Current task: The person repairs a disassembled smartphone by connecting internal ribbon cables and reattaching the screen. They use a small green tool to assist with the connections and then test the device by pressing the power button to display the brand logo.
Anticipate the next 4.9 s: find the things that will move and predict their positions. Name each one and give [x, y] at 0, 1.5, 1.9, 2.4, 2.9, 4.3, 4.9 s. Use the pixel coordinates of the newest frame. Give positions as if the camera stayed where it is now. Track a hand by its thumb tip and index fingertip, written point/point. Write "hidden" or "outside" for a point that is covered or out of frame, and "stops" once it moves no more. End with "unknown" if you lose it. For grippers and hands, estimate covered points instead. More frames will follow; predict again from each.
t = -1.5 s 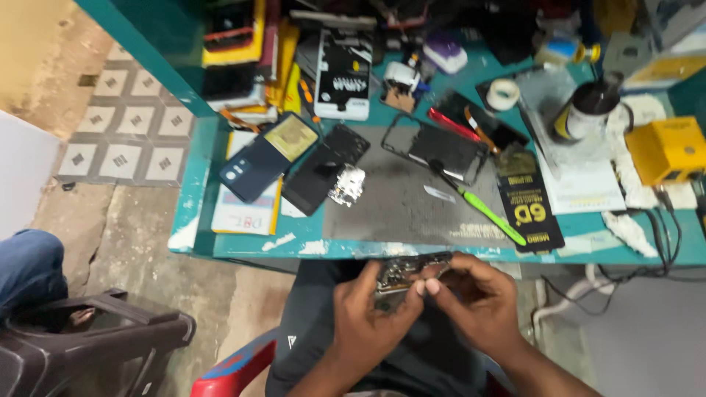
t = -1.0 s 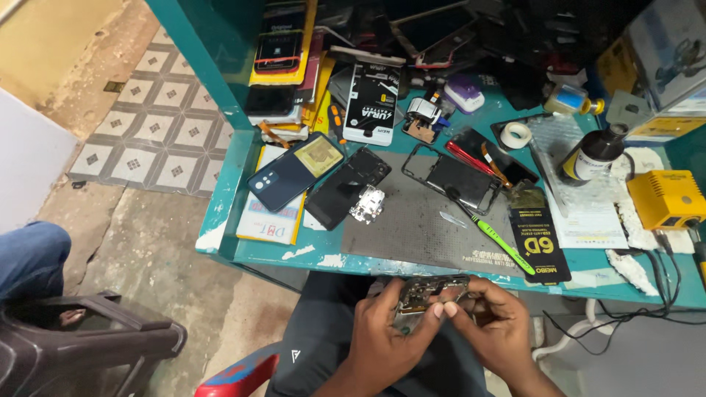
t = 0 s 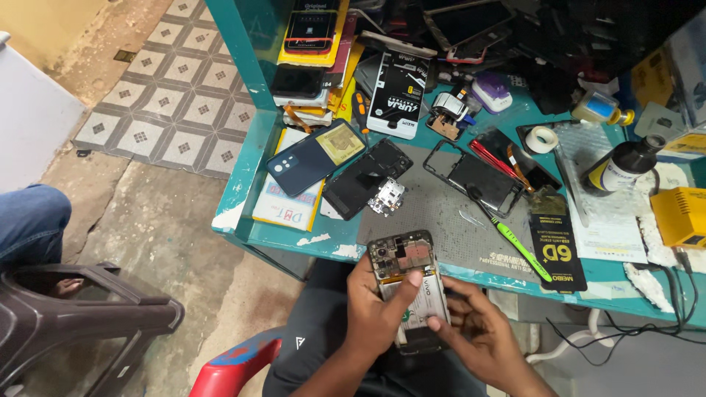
disassembled Vivo smartphone: [411, 293] [405, 293] [406, 295] [407, 297] [411, 297] [413, 308] [415, 283]
left hand: [417, 275]/[416, 255] [413, 277]/[410, 261] [414, 278]/[410, 265] [416, 281]/[411, 266] [384, 248]/[405, 233] [402, 296]/[400, 241] [407, 261]/[403, 229]
right hand: [435, 324]/[438, 280] [422, 349]/[424, 293] [423, 348]/[427, 292] [422, 347]/[427, 289] [443, 342]/[433, 286] [398, 359]/[412, 282] [423, 332]/[440, 262]

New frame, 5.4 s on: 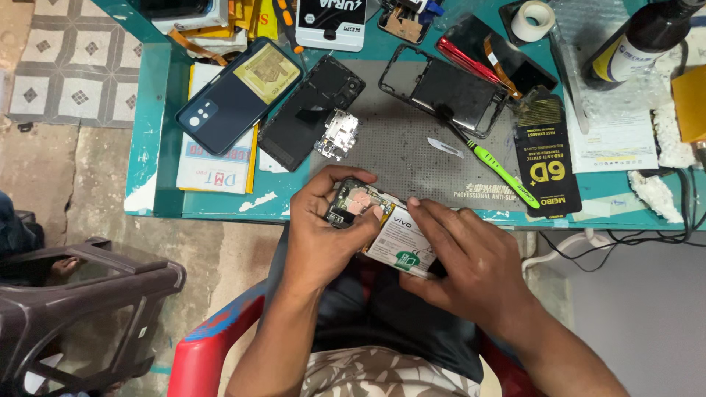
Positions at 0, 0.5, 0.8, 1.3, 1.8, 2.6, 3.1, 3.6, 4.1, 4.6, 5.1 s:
disassembled Vivo smartphone: [390, 228] [392, 228] [393, 229] [397, 231] [397, 230] [397, 219] [410, 208] [404, 203] [400, 203] [398, 203] [404, 206]
left hand: [380, 207]/[373, 181] [383, 207]/[372, 184] [381, 205]/[372, 182] [382, 218]/[381, 178] [382, 215]/[380, 176] [388, 194]/[384, 177] [377, 208]/[364, 149] [382, 199]/[371, 139] [383, 194]/[370, 141] [386, 194]/[369, 143] [381, 210]/[368, 146]
right hand: [405, 276]/[414, 202] [411, 276]/[412, 199] [413, 277]/[414, 197] [417, 279]/[419, 200] [420, 281]/[419, 198] [420, 272]/[419, 190] [422, 258]/[439, 177] [420, 252]/[436, 172] [415, 250]/[433, 175] [416, 250]/[428, 175] [418, 252]/[427, 175]

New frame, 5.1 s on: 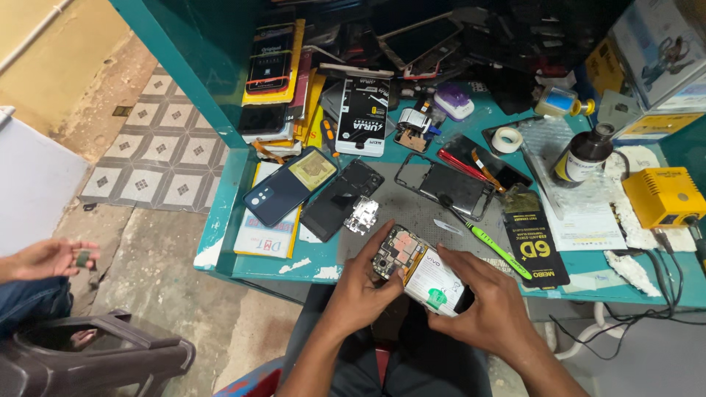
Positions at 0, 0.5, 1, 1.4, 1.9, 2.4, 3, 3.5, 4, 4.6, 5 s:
disassembled Vivo smartphone: [421, 271] [419, 269] [415, 266] [421, 263] [421, 279] [418, 283] [412, 289] [410, 292] [413, 296] [422, 301] [423, 300]
left hand: [403, 274]/[394, 224] [402, 266]/[393, 221] [401, 260]/[391, 221] [405, 252]/[389, 216] [331, 278]/[380, 272] [350, 295]/[393, 279] [357, 293]/[394, 281] [369, 296]/[392, 283] [393, 288]/[395, 285] [347, 298]/[389, 291] [349, 296]/[391, 291]
right hand: [434, 313]/[439, 247] [432, 312]/[441, 244] [427, 309]/[437, 245] [431, 308]/[442, 244] [409, 320]/[428, 260] [413, 313]/[418, 278] [414, 315]/[415, 284] [414, 319]/[413, 290] [418, 321]/[417, 296] [411, 330]/[420, 287] [412, 327]/[417, 292]

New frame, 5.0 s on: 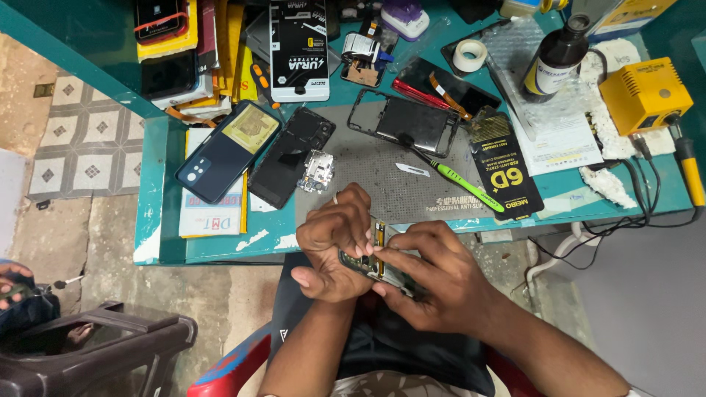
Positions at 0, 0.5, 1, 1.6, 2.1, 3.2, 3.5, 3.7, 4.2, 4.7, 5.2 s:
disassembled Vivo smartphone: [384, 260] [381, 260] [380, 266] [380, 268] [374, 257] [377, 155] [378, 158] [377, 158] [365, 156] [384, 166] [376, 164]
left hand: [288, 279]/[350, 255] [288, 285]/[348, 258] [274, 291]/[343, 265] [280, 292]/[348, 265] [292, 253]/[346, 242] [360, 71]/[350, 103] [359, 79]/[349, 110] [358, 79]/[354, 104] [362, 83]/[353, 113] [363, 85]/[357, 112] [358, 92]/[351, 121]
right hand: [380, 287]/[378, 251] [379, 288]/[378, 259] [375, 299]/[380, 255] [373, 295]/[377, 250] [367, 293]/[366, 221] [378, 132]/[370, 108] [389, 121]/[384, 101] [381, 91]/[370, 79] [410, 84]/[402, 97] [384, 104]/[385, 97] [384, 147]/[382, 146]

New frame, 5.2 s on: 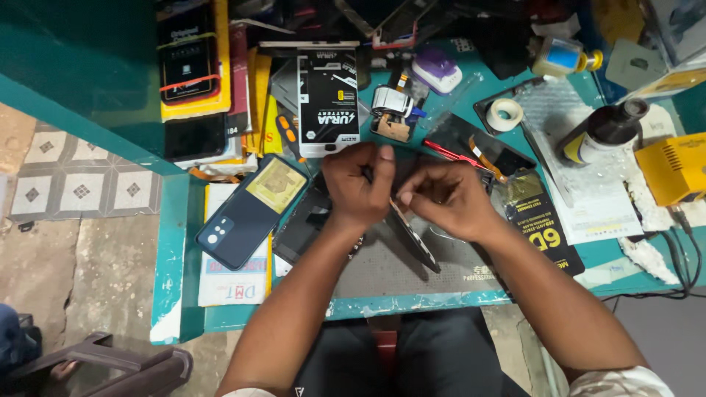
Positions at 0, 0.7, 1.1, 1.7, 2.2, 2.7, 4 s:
right hand: [408, 199]/[405, 197] [406, 220]/[407, 215] stops

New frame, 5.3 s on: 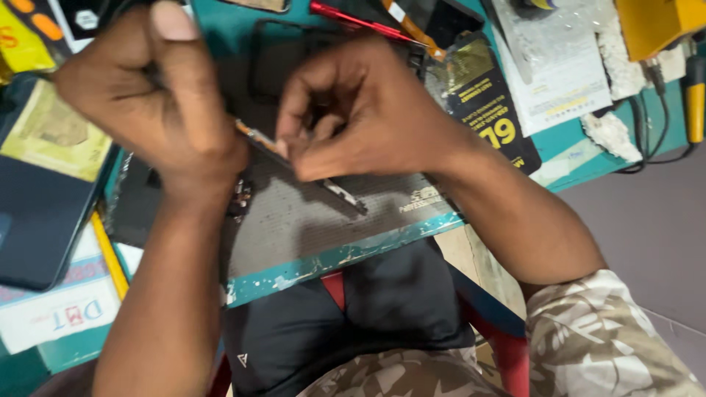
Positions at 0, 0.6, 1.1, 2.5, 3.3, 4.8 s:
disassembled Vivo smartphone: [276, 149] [269, 130] [270, 84] [273, 84] [295, 55] [269, 79]
left hand: [173, 20]/[187, 97] [205, 2]/[195, 77] [180, 6]/[184, 30] [215, 17]/[156, 83] [282, 84]/[260, 14] [243, 29]/[180, 70]
right hand: [291, 153]/[291, 143] [280, 162]/[267, 118] [302, 102]/[321, 66] [302, 56]/[327, 64] outside/[320, 21] [307, 74]/[292, 55]

